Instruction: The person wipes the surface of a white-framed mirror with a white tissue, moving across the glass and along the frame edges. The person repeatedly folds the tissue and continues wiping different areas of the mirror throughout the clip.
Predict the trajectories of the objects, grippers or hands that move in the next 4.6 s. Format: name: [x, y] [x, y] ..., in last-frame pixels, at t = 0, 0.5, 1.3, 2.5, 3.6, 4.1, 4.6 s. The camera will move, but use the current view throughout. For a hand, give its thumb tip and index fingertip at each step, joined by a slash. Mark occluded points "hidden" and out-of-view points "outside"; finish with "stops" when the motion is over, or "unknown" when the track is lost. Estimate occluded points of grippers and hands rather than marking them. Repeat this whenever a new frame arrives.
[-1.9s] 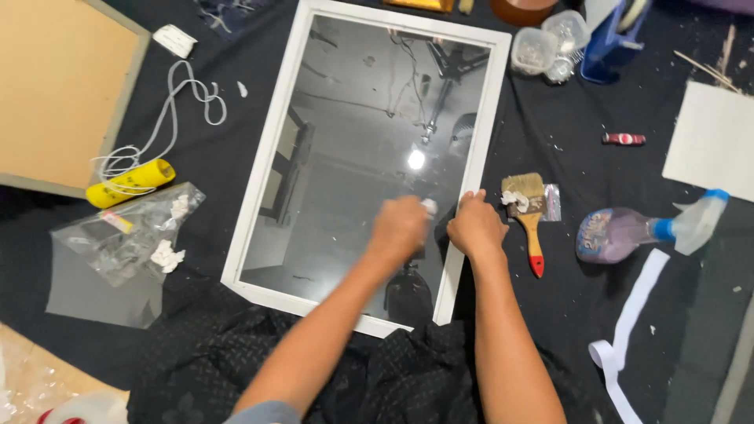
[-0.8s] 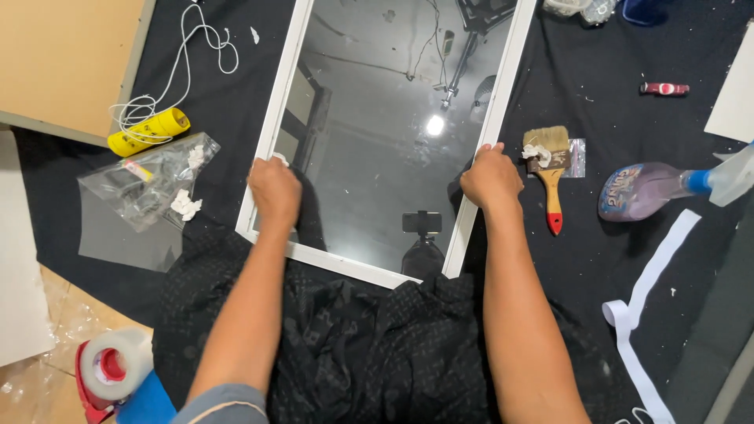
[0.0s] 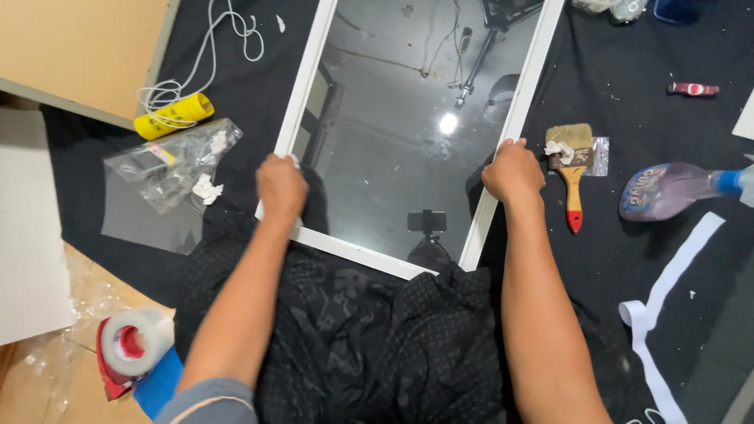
crumpled white tissue: [291, 159] [452, 223] [457, 239] hidden [377, 223] [377, 204] [322, 192]
left hand: [288, 169]/[288, 169] [446, 231]/[445, 238] [453, 247]/[453, 251] [312, 223]/[316, 224] [370, 224]/[372, 216] [337, 184]/[338, 169] [289, 154]/[282, 147]
right hand: [494, 165]/[510, 147] [501, 165]/[514, 149] [496, 168]/[518, 147] [496, 170]/[520, 144] [491, 169]/[508, 142] [379, 202]/[382, 190] [323, 204]/[326, 203]

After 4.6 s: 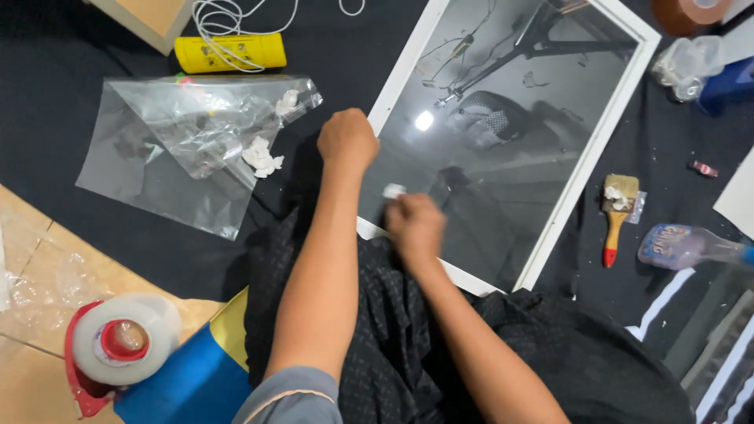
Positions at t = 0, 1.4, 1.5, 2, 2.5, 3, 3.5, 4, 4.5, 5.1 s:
crumpled white tissue: [394, 191] [377, 189] [430, 212] [387, 168] [544, 224] [409, 148] [463, 156] [513, 162] [449, 84] [506, 91]
left hand: [370, 142]/[361, 131] [364, 143]/[355, 125] [365, 144]/[350, 125] [365, 143]/[355, 127] [368, 143]/[356, 128] [376, 133]/[351, 129] [388, 123]/[371, 118] [447, 155]/[409, 103] [432, 184]/[403, 104] [455, 179]/[407, 100]
right hand: [395, 205]/[395, 203] [376, 209]/[380, 206] [425, 236]/[431, 231] [380, 187]/[378, 192] [546, 230]/[545, 233] [403, 174]/[404, 171] [469, 155]/[468, 152] [511, 177]/[511, 173] [406, 96]/[410, 82] [503, 107]/[502, 106]

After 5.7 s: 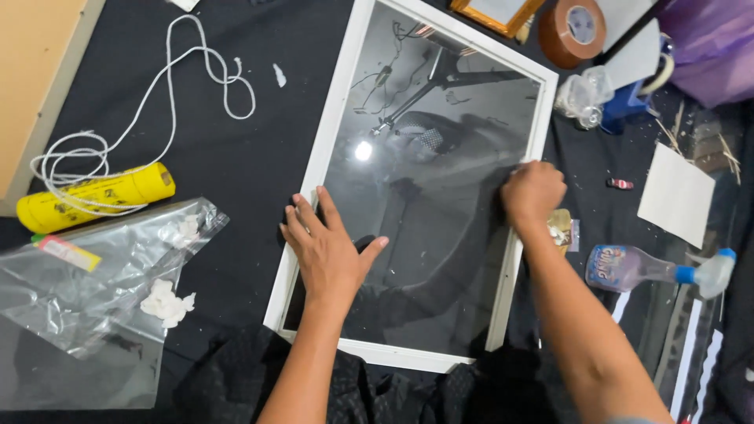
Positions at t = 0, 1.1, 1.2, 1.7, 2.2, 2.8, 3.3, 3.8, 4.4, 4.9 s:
crumpled white tissue: hidden hidden [367, 72] [375, 38] [382, 5] [381, 5] [378, 14] [362, 60] [344, 110] [323, 193]
left hand: [385, 242]/[317, 189] [378, 253]/[326, 193] [380, 249]/[326, 193] [379, 248]/[323, 190] [371, 232]/[313, 184] [332, 221]/[306, 190] [325, 219]/[302, 187] [320, 237]/[299, 175] [300, 235]/[297, 202] [304, 242]/[297, 205]
right hand: [523, 175]/[526, 177] [407, 97]/[402, 95] [368, 91]/[364, 90] [524, 87]/[527, 89] [391, 12]/outside [392, 6]/[387, 1] [392, 16]/[384, 17] [367, 61]/[361, 60] [351, 112]/[347, 108] [326, 200]/[326, 200]

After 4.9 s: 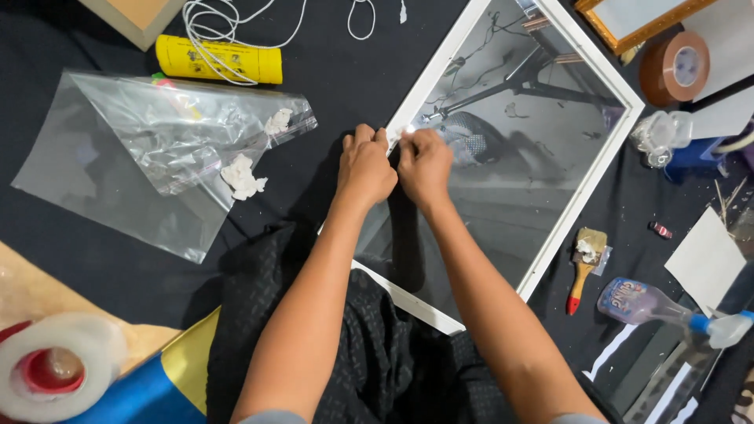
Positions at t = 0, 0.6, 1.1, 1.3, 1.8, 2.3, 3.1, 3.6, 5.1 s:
crumpled white tissue: [403, 133] [383, 166] [357, 228] [376, 251] [417, 300] [451, 317] [455, 321] [470, 327] [500, 327]
left hand: [377, 168]/[378, 134] [368, 165]/[362, 153] [364, 166]/[370, 157] [369, 166]/[369, 153] [377, 177]/[367, 163] [382, 172]/[383, 161] [442, 319]/[447, 322] [458, 326]/[460, 327] [499, 324]/[498, 320]
right hand: [404, 140]/[403, 141] [381, 171]/[376, 168] [361, 240]/[352, 238] [359, 250]/[347, 257] [435, 305]/[420, 302] [476, 335]/[470, 310] [521, 366]/[531, 351] [525, 324]/[527, 325] [526, 300]/[527, 309]

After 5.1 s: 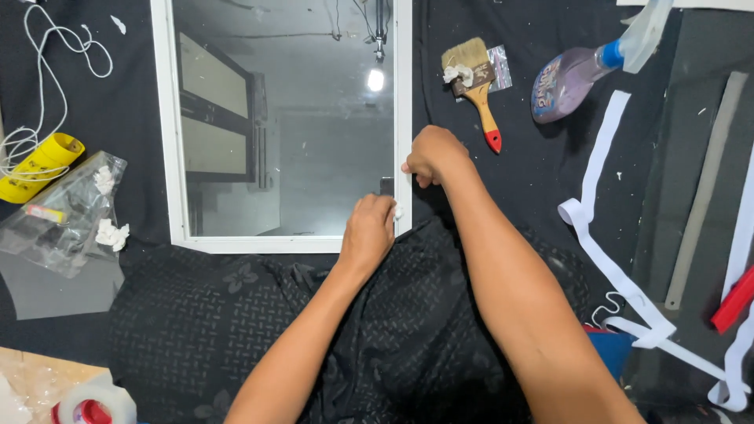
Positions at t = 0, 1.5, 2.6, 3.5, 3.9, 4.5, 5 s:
crumpled white tissue: [397, 212] [389, 113] outside outside [272, 141] [324, 194] [323, 183]
left hand: [391, 210]/[393, 207] [386, 116]/[386, 112] outside outside [261, 145]/[260, 145] [323, 194]/[323, 179] [309, 185]/[311, 175]
right hand: [408, 169]/[419, 177] [415, 146]/[419, 126] [412, 151]/[410, 122] [405, 137]/[410, 118] [397, 132]/[414, 119] [321, 211]/[320, 203] [335, 195]/[340, 188]

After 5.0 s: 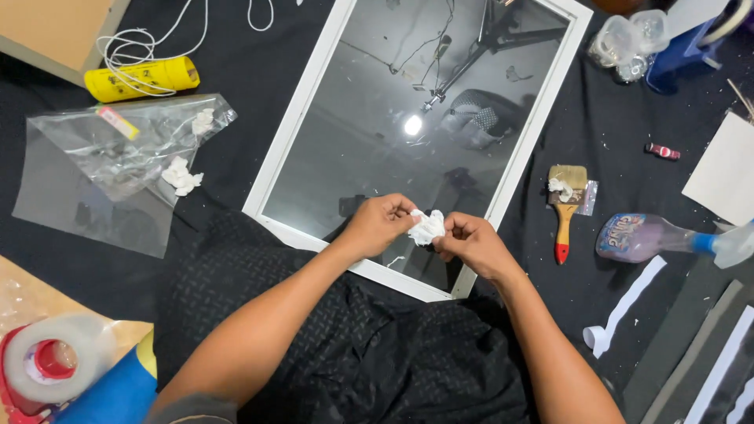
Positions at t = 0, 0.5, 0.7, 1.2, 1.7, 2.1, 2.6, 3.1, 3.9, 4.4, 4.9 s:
crumpled white tissue: [426, 226] [432, 220] [432, 224] [437, 221] [425, 219] [420, 219] [429, 228] [434, 234] [421, 250] [294, 204] [293, 205]
left hand: [414, 222]/[416, 213] [413, 221]/[417, 212] [425, 233]/[427, 221] [421, 216]/[424, 217] [425, 226]/[418, 226] [421, 219]/[426, 219] [419, 226]/[411, 219] [407, 252]/[402, 232] [252, 169]/[236, 151] [256, 173]/[255, 161] [267, 163]/[269, 151]
right hand: [433, 242]/[442, 238] [445, 226]/[448, 224] [437, 231]/[436, 221] [439, 227]/[438, 218] [449, 216]/[447, 214] [432, 238]/[424, 227] [430, 231]/[432, 220] [436, 235]/[435, 226] [421, 259]/[422, 251] [296, 213]/[299, 214] [300, 218]/[298, 222]

